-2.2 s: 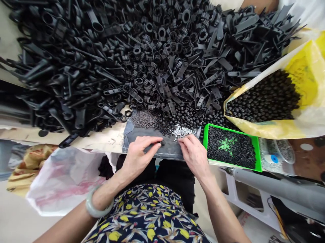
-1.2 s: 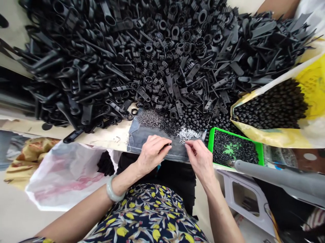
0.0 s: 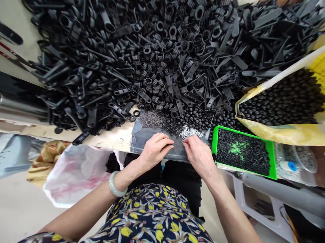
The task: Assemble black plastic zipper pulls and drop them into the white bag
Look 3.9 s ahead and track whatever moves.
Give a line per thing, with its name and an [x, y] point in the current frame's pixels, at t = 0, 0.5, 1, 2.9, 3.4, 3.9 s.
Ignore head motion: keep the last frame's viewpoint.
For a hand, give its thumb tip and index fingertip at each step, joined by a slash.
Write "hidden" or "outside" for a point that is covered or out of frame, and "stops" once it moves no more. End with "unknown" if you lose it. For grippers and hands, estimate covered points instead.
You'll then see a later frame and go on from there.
gray electric screwdriver: [285, 193] [285, 193] [285, 193] [285, 193] [301, 194] [199, 150]
right hand: [185, 143]/[185, 145] [187, 144]/[186, 145] [183, 146]/[182, 146] [185, 160]/[179, 153] [250, 167]/[260, 154] [177, 134]/[187, 130]

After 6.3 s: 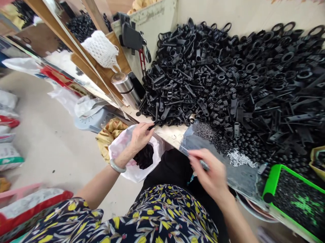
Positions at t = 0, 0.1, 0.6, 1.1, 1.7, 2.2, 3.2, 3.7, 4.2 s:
black plastic zipper pull: [151, 127] [152, 127] [149, 130] [151, 130] [155, 129] [167, 136] [198, 148] [196, 142] hidden
left hand: [153, 129]/[155, 125] [153, 130]/[155, 125] [146, 133]/[152, 125] [147, 131]/[154, 121] [149, 131]/[157, 119] [160, 140]/[166, 132] [193, 155]/[197, 146] [199, 154]/[197, 141] [206, 137]/[201, 140]

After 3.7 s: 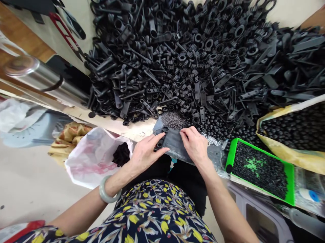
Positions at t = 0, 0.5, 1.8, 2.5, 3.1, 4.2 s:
left hand: [168, 148]/[165, 134] [175, 128]/[171, 131] [192, 145]/[190, 149] [190, 148]/[189, 153] [188, 150]/[186, 155] [188, 148]/[188, 150]
right hand: [182, 132]/[181, 132] [182, 135]/[181, 135] [192, 144]/[191, 143] [192, 149]/[190, 149] [189, 150]/[187, 151] [188, 152]/[187, 147]

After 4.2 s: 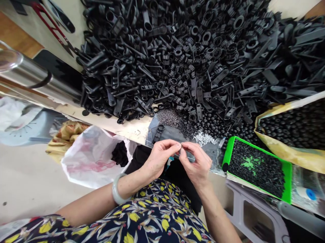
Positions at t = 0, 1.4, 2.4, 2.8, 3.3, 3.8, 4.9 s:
black plastic zipper pull: [158, 134] [158, 132] [172, 144] [171, 146] [169, 145] [168, 144] [166, 144]
left hand: [183, 146]/[183, 149] [159, 135]/[156, 133] [178, 150]/[176, 142] [176, 153]/[174, 145] [174, 152]/[174, 145] [173, 153]/[173, 145] [174, 155]/[171, 145]
right hand: [183, 150]/[181, 146] [178, 150]/[176, 148] [178, 150]/[175, 147] [178, 152]/[173, 148] [176, 150]/[173, 149] [176, 149]/[174, 149] [175, 147]/[177, 150]

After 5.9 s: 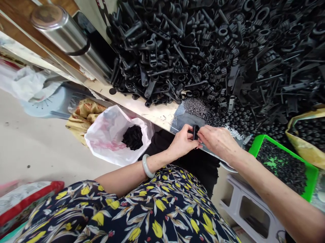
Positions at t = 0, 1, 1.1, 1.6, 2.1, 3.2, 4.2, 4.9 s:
black plastic zipper pull: [196, 133] [196, 134] [195, 134] [195, 133] [195, 132] [195, 134] [203, 123] [202, 132]
flat black plastic cover piece: hidden hidden hidden hidden hidden hidden [258, 120] [210, 137]
left hand: [200, 145]/[195, 133] [199, 144]/[197, 134] [199, 143]/[196, 134] [200, 143]/[195, 133] [200, 142]/[195, 132] [201, 144]/[197, 133] [217, 127]/[216, 118] [216, 134]/[214, 129]
right hand: [202, 136]/[203, 138] [200, 137]/[199, 139] [199, 137]/[199, 139] [201, 137]/[202, 139] [197, 140]/[201, 138] [223, 142]/[218, 133] [253, 126]/[243, 124] [211, 141]/[207, 141]

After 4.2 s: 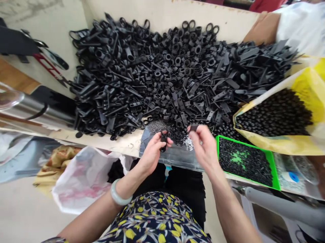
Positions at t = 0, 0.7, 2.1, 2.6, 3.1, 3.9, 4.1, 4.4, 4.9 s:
black plastic zipper pull: [164, 140] [165, 148] [163, 151] [153, 146] [154, 151] [166, 152] [169, 152] [169, 152] hidden
flat black plastic cover piece: [193, 128] [165, 153] [162, 155] [155, 153] [156, 158] hidden hidden hidden hidden
left hand: [167, 142]/[168, 134] [166, 149]/[167, 144] [162, 149]/[165, 153] [153, 143]/[156, 140] [155, 155]/[154, 150] [179, 136]/[181, 136] [182, 131]/[182, 131] [185, 133]/[184, 132] [177, 148]/[172, 146]
right hand: [190, 134]/[187, 133] [165, 156]/[166, 157] [168, 155]/[171, 151] [156, 159]/[157, 148] [154, 163]/[148, 164] [189, 146]/[185, 143] [193, 149]/[189, 147] [193, 155]/[189, 153] [195, 152]/[191, 150]

